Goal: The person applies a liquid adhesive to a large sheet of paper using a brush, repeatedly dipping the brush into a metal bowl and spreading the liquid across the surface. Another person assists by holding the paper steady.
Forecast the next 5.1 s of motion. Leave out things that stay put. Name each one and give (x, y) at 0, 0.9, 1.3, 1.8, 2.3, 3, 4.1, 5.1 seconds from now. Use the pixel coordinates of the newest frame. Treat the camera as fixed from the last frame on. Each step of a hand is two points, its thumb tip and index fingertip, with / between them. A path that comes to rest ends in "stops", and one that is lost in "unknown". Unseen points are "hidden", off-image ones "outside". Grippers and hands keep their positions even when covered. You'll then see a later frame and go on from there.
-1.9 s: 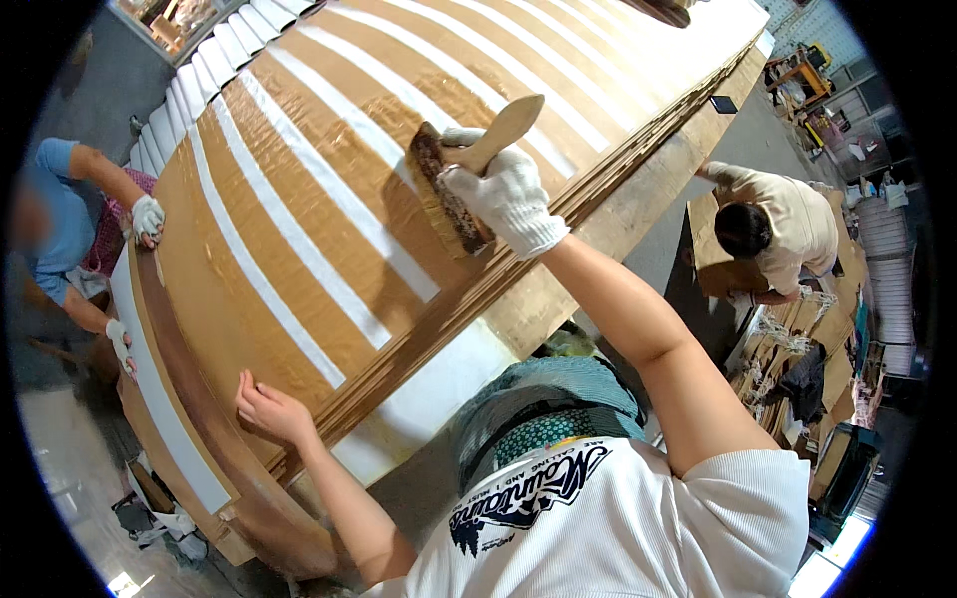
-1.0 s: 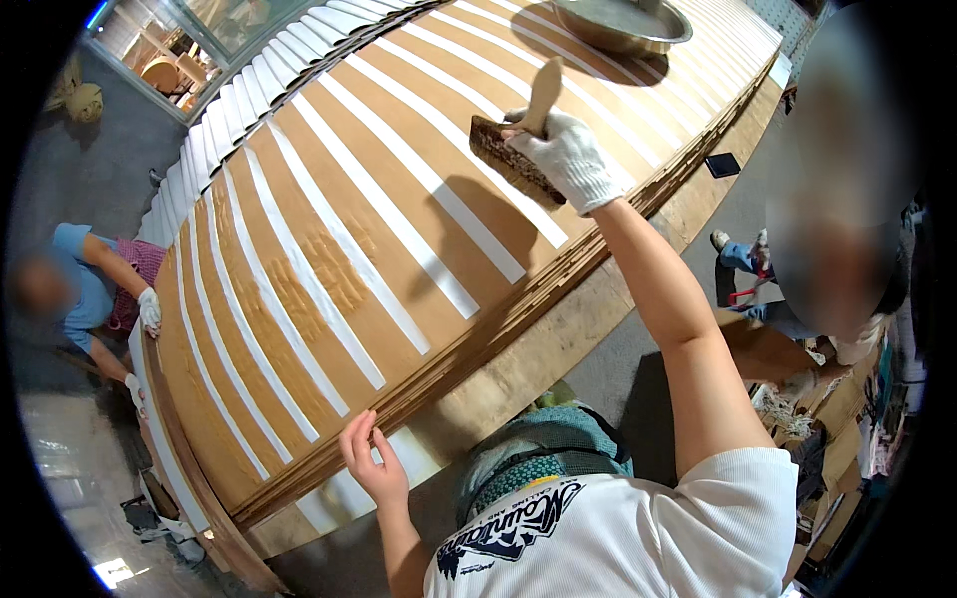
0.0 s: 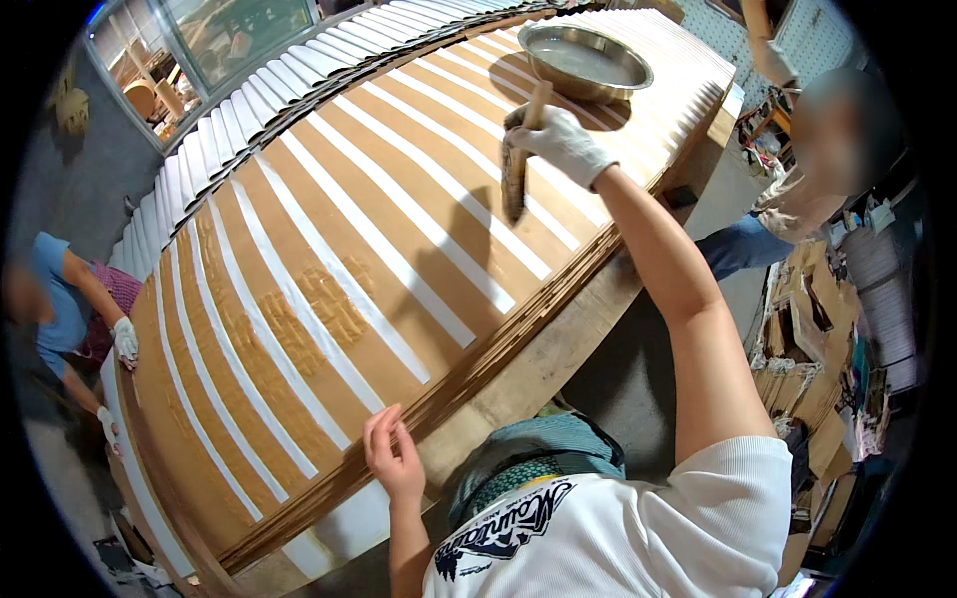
wide wooden-handled brush: (519, 161) (528, 118) (580, 124) (604, 47) (582, 57) (582, 42) (254, 294) (218, 249)
left hand: (399, 423)/(398, 407) (436, 333)/(422, 320) (435, 332)/(416, 321) (436, 346)/(417, 335) (450, 349)/(431, 331) (483, 320)/(470, 315) (386, 483)/(373, 467) (406, 490)/(389, 480)
right hand: (509, 139)/(515, 133) (527, 101)/(522, 109) (565, 126)/(555, 118) (606, 42)/(600, 42) (578, 46)/(586, 51) (588, 31)/(574, 34) (266, 300)/(256, 281) (225, 251)/(214, 239)

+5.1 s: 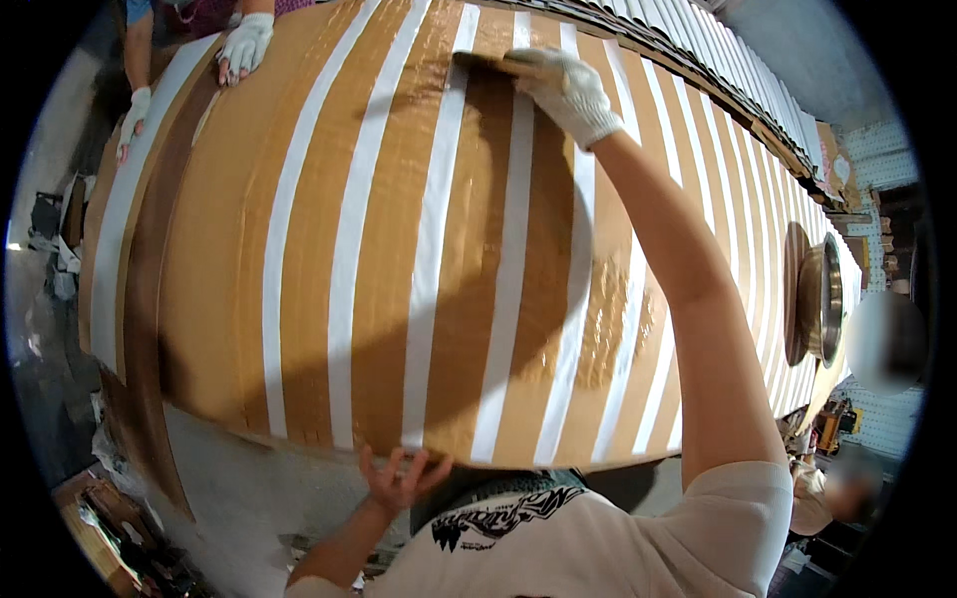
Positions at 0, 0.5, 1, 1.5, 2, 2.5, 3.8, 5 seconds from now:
wide wooden-handled brush: (505, 66) (494, 437) (492, 439) (508, 437) (553, 420) (593, 116) (595, 366) (624, 122)
left hand: (439, 470)/(446, 462) (416, 483)/(436, 469) (413, 447)/(425, 425) (402, 441)/(414, 420) (463, 461)/(489, 441) (473, 482)/(493, 471) (445, 394)/(476, 374) (455, 438)/(477, 430)
right hand: (514, 78)/(513, 53) (519, 432)/(489, 425) (518, 436)/(496, 418) (523, 427)/(506, 418) (569, 428)/(571, 399) (600, 131)/(611, 112) (594, 371)/(584, 354) (628, 134)/(644, 117)

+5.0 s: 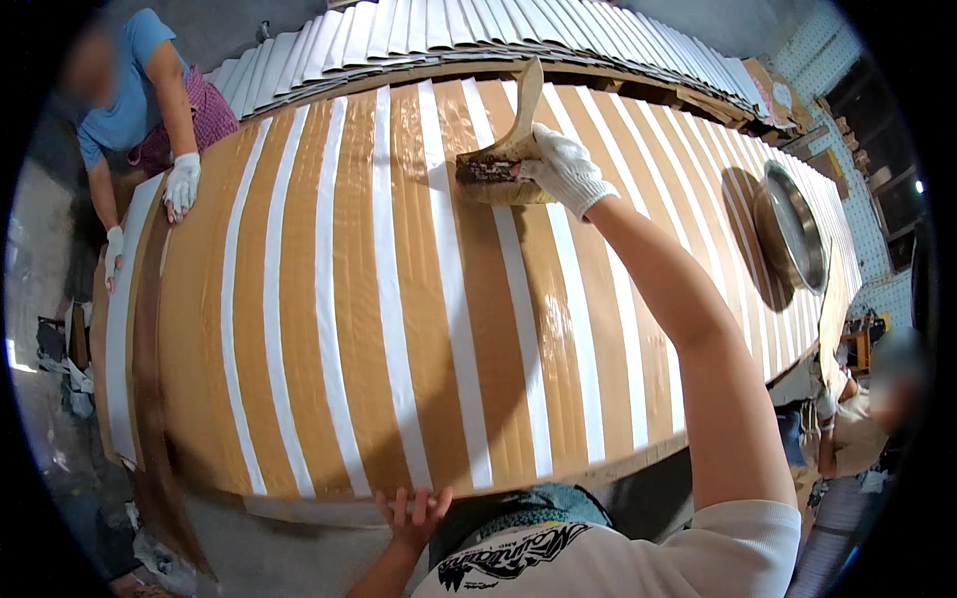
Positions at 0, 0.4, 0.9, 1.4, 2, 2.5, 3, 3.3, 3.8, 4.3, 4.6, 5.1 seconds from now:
wide wooden-handled brush: (508, 158) (475, 75) (466, 86) (426, 57) (378, 71) (363, 70) (375, 73) (439, 55) (369, 93) (523, 97) (395, 82) (507, 104)
left hand: (434, 498)/(447, 490) (444, 516)/(447, 506) (441, 522)/(441, 514) (444, 515)/(441, 505) (452, 520)/(447, 510) (454, 523)/(450, 512) (461, 520)/(457, 507) (465, 516)/(462, 503) (472, 516)/(469, 499) (468, 507)/(470, 494) stops
right hand: (514, 169)/(529, 144) (484, 83)/(493, 63) (476, 81)/(471, 68) (434, 69)/(433, 59) (385, 73)/(383, 62) (372, 72)/(367, 59) (383, 79)/(386, 70) (448, 62)/(445, 52) (366, 94)/(372, 85) (503, 87)/(533, 81) (383, 78)/(400, 72) (488, 87)/(512, 83)

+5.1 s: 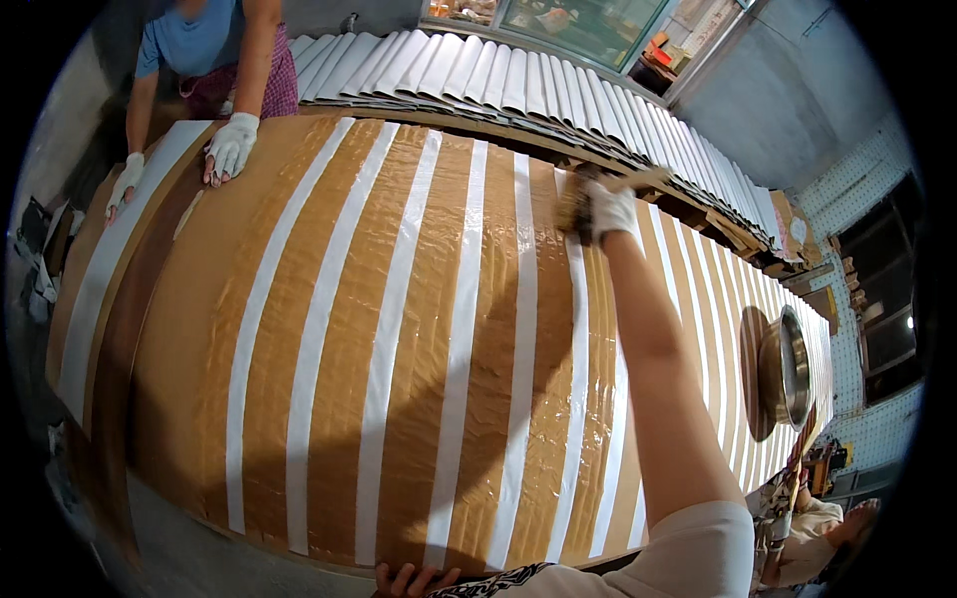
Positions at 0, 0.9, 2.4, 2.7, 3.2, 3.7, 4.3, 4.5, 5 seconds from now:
wide wooden-handled brush: (591, 200) (614, 284) (496, 428) (630, 466) (395, 503) (476, 506) (612, 514) (599, 525) (583, 510)
left hand: (445, 576)/(452, 566) (449, 560)/(460, 563) (317, 558)/(307, 541) (320, 557)/(314, 539) (305, 550)/(300, 530) (297, 553)/(284, 530) (279, 553)/(274, 532) (277, 550)/(274, 532) (270, 546)/(270, 528)
right hand: (582, 178)/(600, 180) (614, 263)/(628, 263) (481, 434)/(502, 414) (629, 462)/(645, 448) (377, 515)/(411, 483) (450, 516)/(475, 488) (599, 520)/(629, 494) (591, 533)/(626, 498) (578, 516)/(604, 488)

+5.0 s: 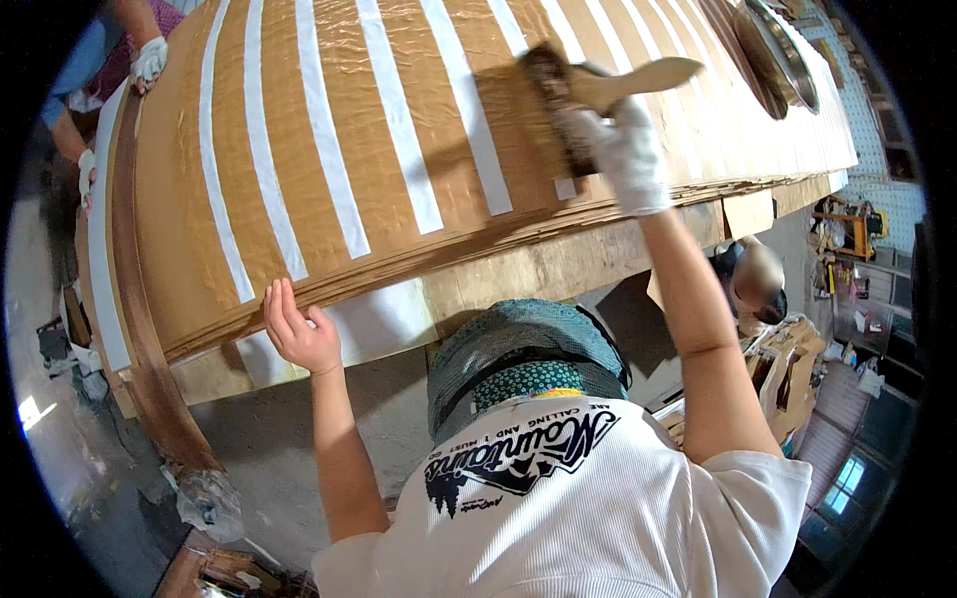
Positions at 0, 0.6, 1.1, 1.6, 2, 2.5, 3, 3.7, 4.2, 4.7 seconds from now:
wide wooden-handled brush: (571, 105) (467, 215) (528, 153) (767, 104) (779, 103) (788, 77) (807, 90) (701, 55) outside outside
left hand: (296, 311)/(284, 278) (289, 321)/(273, 293) (296, 324)/(269, 289) (465, 289)/(454, 235) (648, 213)/(667, 173) (635, 214)/(646, 176) (657, 214)/(669, 187) (643, 244)/(654, 210) (616, 254)/(634, 230) (621, 299)/(636, 267)
right hand: (569, 111)/(581, 76) (495, 228)/(459, 204) (552, 155)/(522, 130) (772, 114)/(768, 103) (783, 110)/(777, 102) (789, 69)/(790, 75) (820, 83)/(809, 81) (718, 61)/(704, 39) outside outside

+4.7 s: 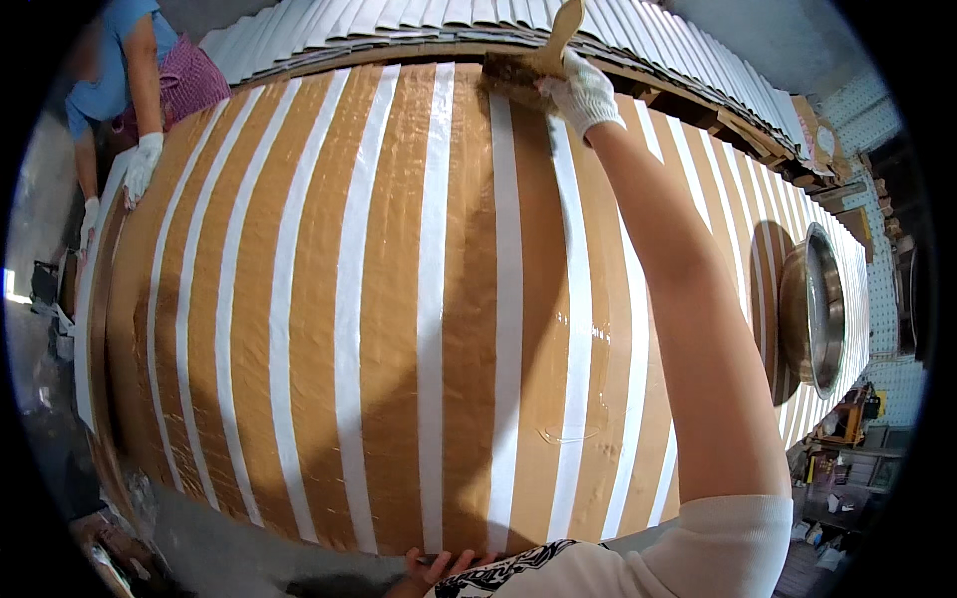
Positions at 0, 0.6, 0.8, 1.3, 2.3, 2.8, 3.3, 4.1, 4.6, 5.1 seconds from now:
wide wooden-handled brush: (532, 72) (507, 449) (506, 387) (551, 366) (587, 313) (563, 75) (591, 223) (604, 436) (622, 395) (611, 171)
left hand: (479, 554)/(489, 547) (460, 506)/(468, 502) (451, 493)/(465, 486) (441, 482)/(464, 473) (490, 498)/(508, 486) (490, 517)/(505, 507) (491, 490)/(500, 486) (470, 464)/(498, 453) (473, 476)/(500, 465) (486, 500)/(498, 497)
right hand: (543, 81)/(548, 59) (545, 442)/(503, 428) (541, 399)/(517, 391) (568, 390)/(571, 370) (612, 327)/(622, 308) (573, 83)/(579, 65) (605, 225)/(598, 201) (614, 435)/(613, 414) (635, 394)/(632, 377) (626, 185)/(628, 166)

